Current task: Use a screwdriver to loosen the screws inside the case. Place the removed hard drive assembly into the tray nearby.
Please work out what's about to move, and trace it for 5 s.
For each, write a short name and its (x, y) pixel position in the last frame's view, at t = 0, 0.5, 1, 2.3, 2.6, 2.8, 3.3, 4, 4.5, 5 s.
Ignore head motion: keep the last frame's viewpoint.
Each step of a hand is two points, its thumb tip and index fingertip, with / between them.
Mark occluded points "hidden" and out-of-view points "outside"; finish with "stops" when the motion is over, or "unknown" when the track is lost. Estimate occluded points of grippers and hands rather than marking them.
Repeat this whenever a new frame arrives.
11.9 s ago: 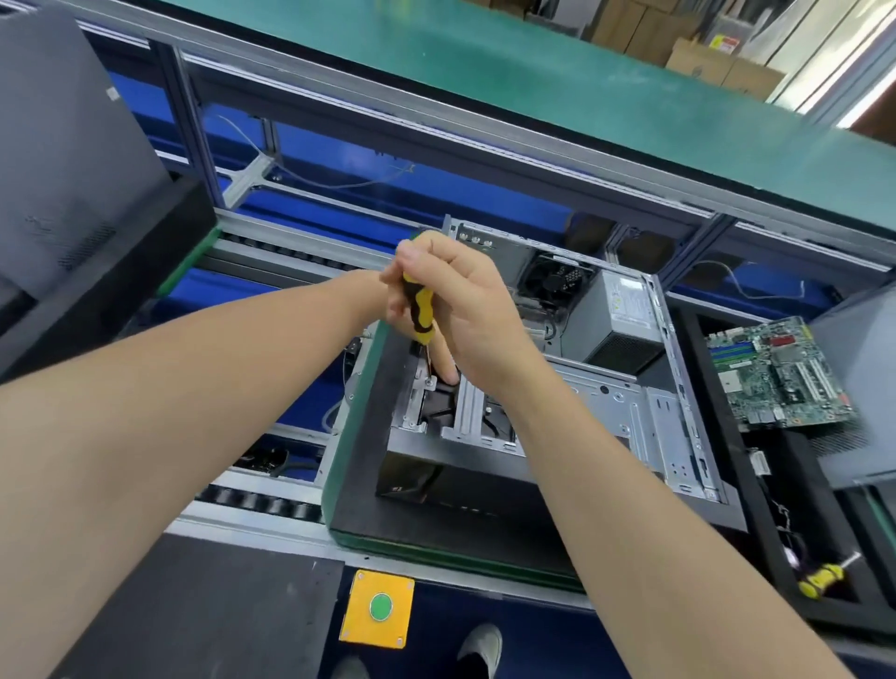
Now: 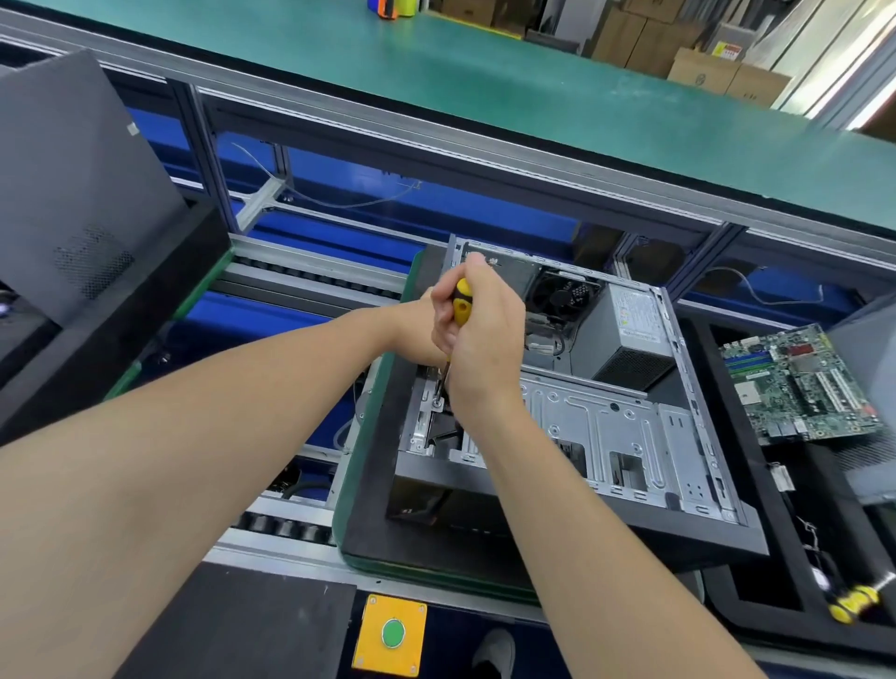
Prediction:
yellow and black screwdriver: (459, 318) (460, 314) (492, 319) (508, 327) (527, 330) (558, 323) (733, 326) (824, 501) (780, 510) (734, 553)
right hand: (465, 268)/(436, 302) (436, 253)/(456, 295) (471, 242)/(496, 279) (500, 243)/(524, 286) (493, 250)/(525, 287) (524, 269)/(543, 294) (774, 277)/(733, 325) (815, 502)/(829, 480) (785, 506)/(810, 507) (743, 539)/(767, 548)

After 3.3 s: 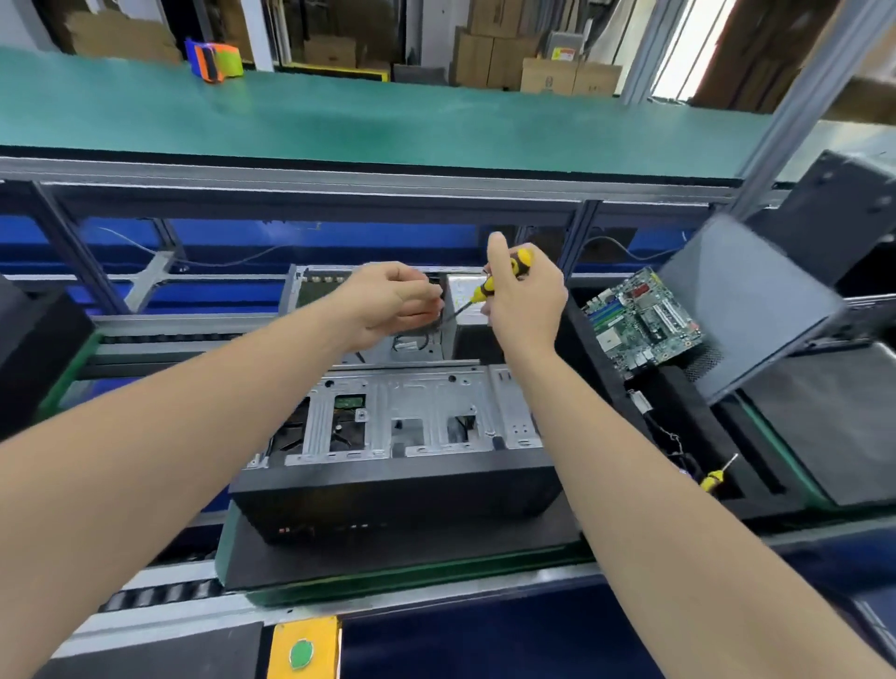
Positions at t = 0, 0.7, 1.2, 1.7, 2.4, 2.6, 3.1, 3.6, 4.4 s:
yellow and black screwdriver: (493, 283) (674, 406) (652, 425) (622, 474) (598, 483) stops
open computer case: (403, 403) (403, 403) (403, 403) (403, 403) (403, 403) (403, 403) (409, 395) (394, 395) (370, 380)
left hand: (439, 295)/(426, 284) (622, 433)/(627, 431) (611, 441)/(615, 439) (602, 451)/(604, 451) (558, 354)/(578, 357) (490, 337)/(508, 336) (396, 350)/(380, 382) (384, 345)/(370, 377) (365, 345)/(372, 349)
right hand: (503, 237)/(499, 282) (645, 411)/(655, 390) (631, 422)/(648, 417) (603, 461)/(623, 463) (607, 404)/(630, 401) (542, 342)/(552, 332) (409, 362)/(460, 378) (400, 359)/(455, 381) (382, 353)/(405, 368)

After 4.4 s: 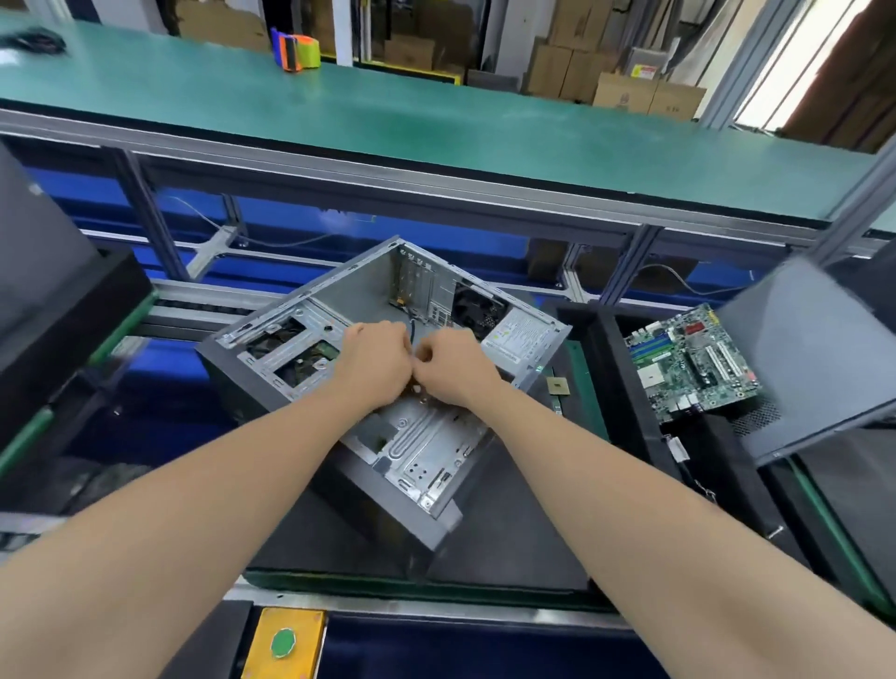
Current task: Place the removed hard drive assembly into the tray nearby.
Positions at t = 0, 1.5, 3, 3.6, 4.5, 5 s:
open computer case: (395, 381) (411, 398) (419, 396) (435, 394) (426, 384) (429, 389)
left hand: (395, 345)/(402, 350) (389, 362)/(398, 304) (388, 330)/(457, 295) (362, 360)/(327, 305) (325, 312)/(339, 281) (362, 341)/(345, 366)
right hand: (411, 355)/(432, 375) (434, 388)/(466, 411) (570, 362)/(562, 354) (530, 329)/(547, 295) (536, 379)/(555, 325) (539, 392)/(542, 322)

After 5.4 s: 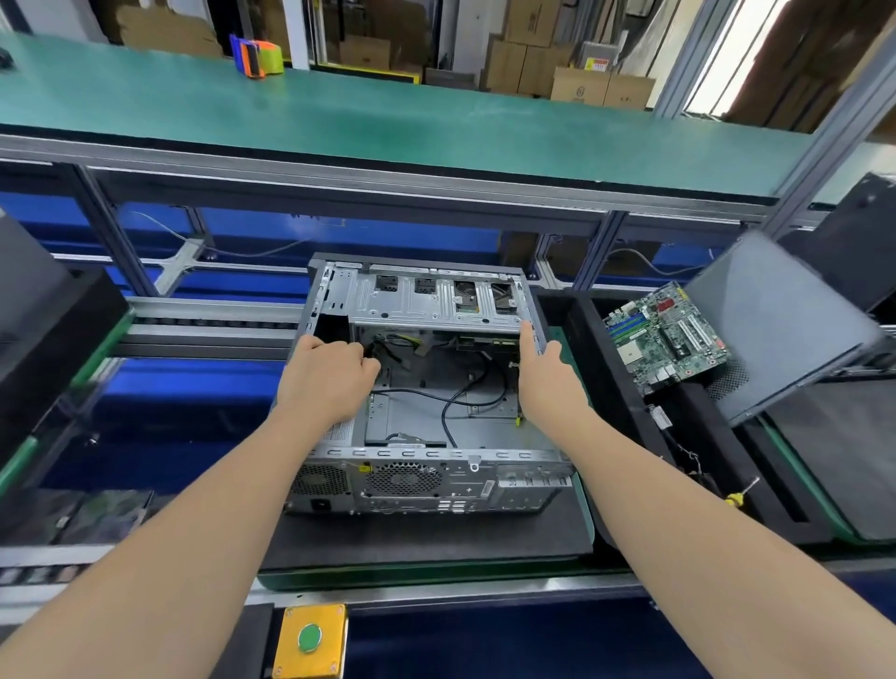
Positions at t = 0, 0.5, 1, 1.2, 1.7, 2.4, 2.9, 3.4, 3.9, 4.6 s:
open computer case: (427, 392) (395, 375) stops
hard drive with green circuit board: (483, 339) (483, 339) (501, 337) (498, 351) (481, 374) (635, 293) (628, 284) (598, 302) (598, 300) (608, 297)
left hand: (354, 358)/(350, 384) (467, 338)/(461, 345) (484, 319)/(468, 340) (485, 333)/(474, 354) (452, 347)/(457, 356) (569, 323)/(568, 301) (566, 307)/(572, 305) (560, 331)/(565, 322) (560, 333)/(569, 314) (577, 330)/(585, 331)
right hand: (540, 382)/(538, 315) (479, 339)/(483, 368) (502, 323)/(493, 339) (494, 341)/(489, 353) (487, 372)/(492, 368) (654, 284)/(665, 295) (628, 285)/(636, 290) (583, 310)/(590, 305) (578, 309)/(593, 310) (591, 310)/(612, 306)

